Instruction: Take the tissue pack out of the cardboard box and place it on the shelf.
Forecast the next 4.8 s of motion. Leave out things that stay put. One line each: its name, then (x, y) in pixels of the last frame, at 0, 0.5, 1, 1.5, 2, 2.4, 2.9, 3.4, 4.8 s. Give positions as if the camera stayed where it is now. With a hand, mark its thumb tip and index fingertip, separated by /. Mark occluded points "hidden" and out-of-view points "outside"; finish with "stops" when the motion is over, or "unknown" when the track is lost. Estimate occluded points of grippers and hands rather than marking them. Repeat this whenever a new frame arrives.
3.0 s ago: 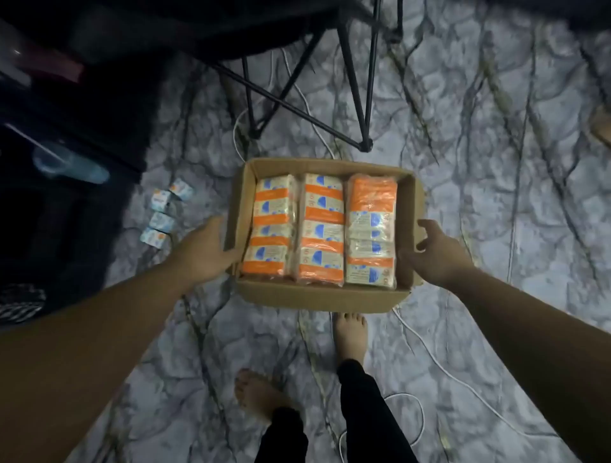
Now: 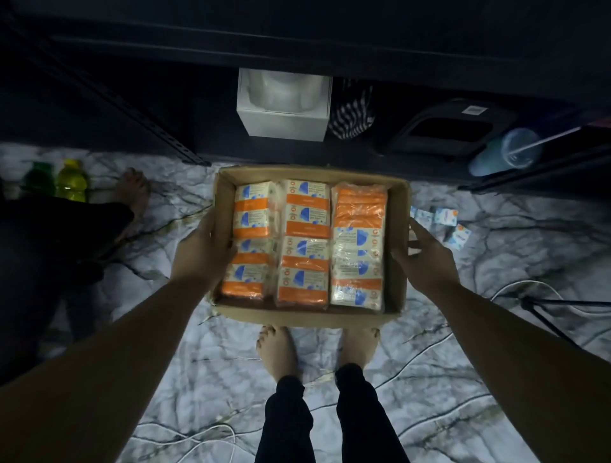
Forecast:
orange-striped tissue pack: (305, 243) (305, 242) (304, 241) (280, 262) hidden hidden hidden hidden hidden
tissue pack with solid orange end: (359, 246) (358, 247) (359, 249) (411, 271) hidden hidden hidden hidden hidden
right hand: (396, 247)/(409, 218) (344, 251)/(379, 226) (350, 244)/(380, 222) (409, 273)/(444, 222) unknown

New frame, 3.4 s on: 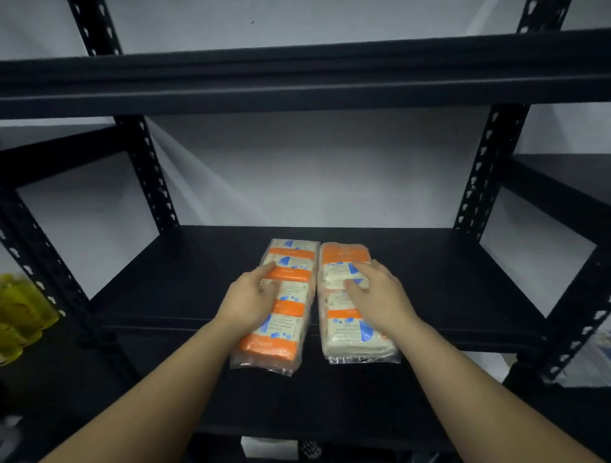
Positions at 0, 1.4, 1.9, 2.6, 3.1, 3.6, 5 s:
orange-striped tissue pack: (280, 304) (260, 297) (254, 298) (281, 283) (262, 285) (330, 286) (422, 296)
tissue pack with solid orange end: (351, 301) (334, 247) (330, 238) (312, 230) stops
left hand: (276, 276)/(271, 258) (284, 298)/(274, 254) (271, 296)/(266, 258) (283, 296)/(302, 265) (237, 288)/(248, 261) (312, 294)/(313, 269) (389, 304)/(398, 276)
right hand: (349, 278)/(354, 258) (324, 254)/(331, 225) (326, 245)/(334, 226) (309, 232)/(314, 221) (288, 277)/(301, 250) (354, 287)/(383, 269) (432, 306)/(466, 267)

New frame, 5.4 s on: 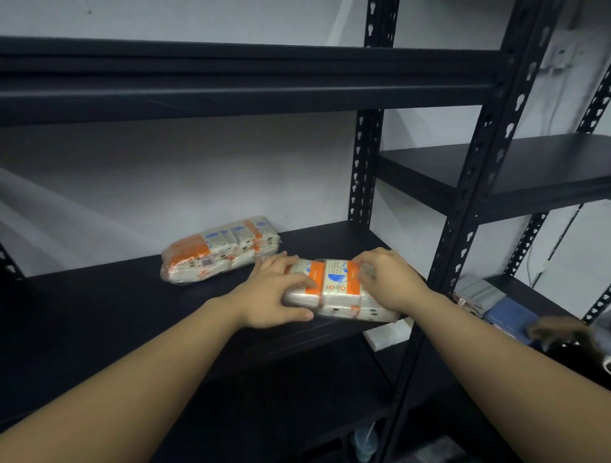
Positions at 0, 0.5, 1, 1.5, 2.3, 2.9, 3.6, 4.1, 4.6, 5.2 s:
orange-striped tissue pack: (329, 288) (319, 287) (320, 282) (319, 289) (322, 285) (350, 275) (356, 266) (365, 253) (365, 249) (358, 243)
left hand: (312, 312)/(318, 280) (308, 306)/(294, 264) (286, 307)/(292, 260) (289, 309)/(299, 259) (268, 292)/(269, 259) (299, 265)/(305, 243) (305, 271)/(297, 250) (307, 277)/(304, 263) (306, 278)/(302, 265) (297, 285)/(296, 271)
right hand: (355, 272)/(352, 259) (343, 308)/(337, 256) (352, 302)/(334, 263) (348, 304)/(330, 263) (349, 300)/(350, 257) (368, 293)/(372, 258) (345, 268)/(346, 239) (347, 249)/(351, 229) (338, 246)/(351, 229) (345, 247)/(355, 227)

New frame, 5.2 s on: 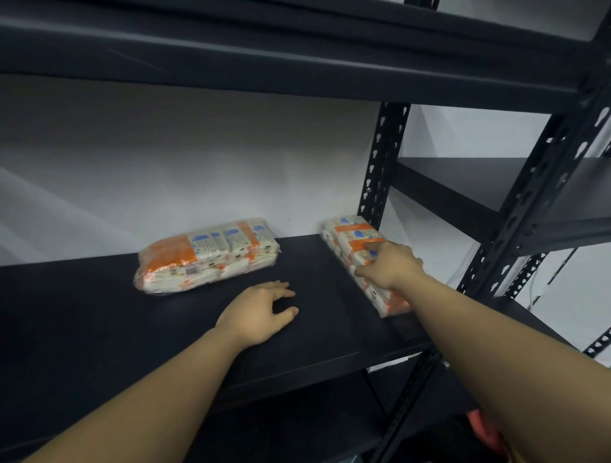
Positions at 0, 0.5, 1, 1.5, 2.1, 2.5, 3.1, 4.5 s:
left hand: (295, 305)/(295, 287) (295, 305)/(295, 288) (289, 308)/(285, 295) (248, 361)/(250, 328) outside outside outside outside
right hand: (355, 265)/(366, 241) (349, 261)/(359, 237) (322, 282)/(327, 266) (302, 328)/(309, 308) outside outside outside outside

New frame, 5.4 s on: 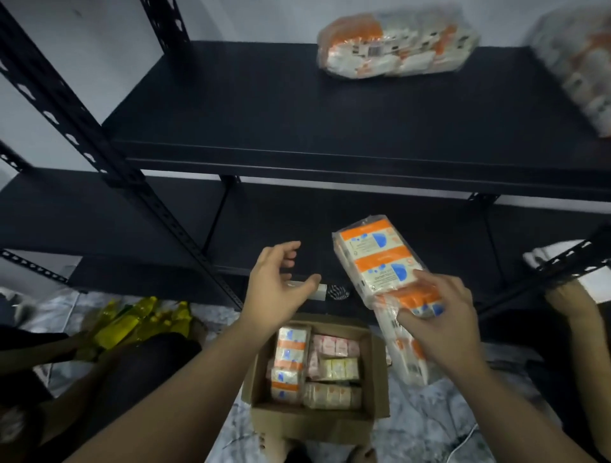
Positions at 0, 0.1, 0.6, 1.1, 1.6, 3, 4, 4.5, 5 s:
orange-striped tissue pack: (290, 364) (290, 364) (290, 364) (291, 356) (283, 335) (192, 29) outside stops
orange-striped tissue pack: (393, 296) (389, 295) (351, 354) (344, 375) (358, 355) (428, 96) (468, 92) stops
left hand: (317, 276)/(300, 243) (311, 284)/(294, 253) (298, 356)/(282, 349) (306, 365)/(278, 346) (292, 360)/(279, 326) (245, 87)/(251, 7) (374, 108)/(383, 52) (442, 111)/(452, 53) (418, 117)/(427, 64)
right hand: (399, 313)/(411, 274) (398, 317)/(409, 277) (353, 371)/(362, 342) (345, 390)/(357, 369) (362, 378)/(372, 343) (427, 102)/(442, 50) (491, 101)/(468, 49) (488, 121)/(484, 57) (503, 128)/(490, 56)

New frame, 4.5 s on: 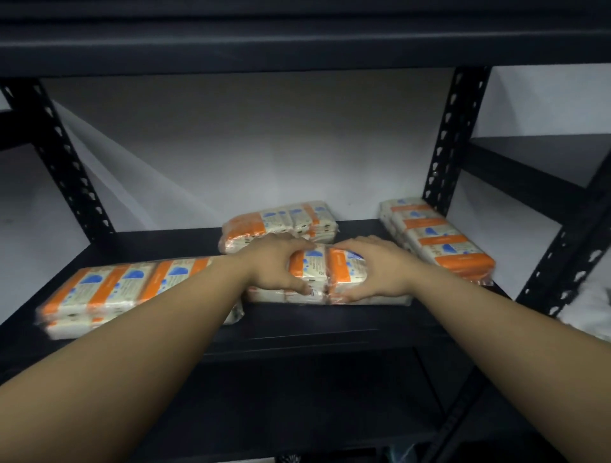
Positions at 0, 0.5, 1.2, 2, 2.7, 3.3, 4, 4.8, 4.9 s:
orange-striped tissue pack: (327, 274) (324, 274) (319, 274) (324, 273) (329, 238) (438, 200) (441, 207) stops
left hand: (310, 290)/(314, 243) (293, 296)/(299, 249) (298, 277)/(263, 237) (307, 277)/(288, 234) (285, 245)/(296, 217) (382, 194)/(378, 181) (395, 195)/(393, 184) (364, 223)/(360, 218) (346, 225)/(344, 219)
right hand: (342, 299)/(332, 249) (355, 301)/(340, 243) (355, 278)/(380, 251) (354, 299)/(376, 243) (381, 264)/(408, 229) (453, 245)/(475, 226) (440, 248)/(463, 228) (421, 266)/(445, 241) (397, 271)/(413, 253)

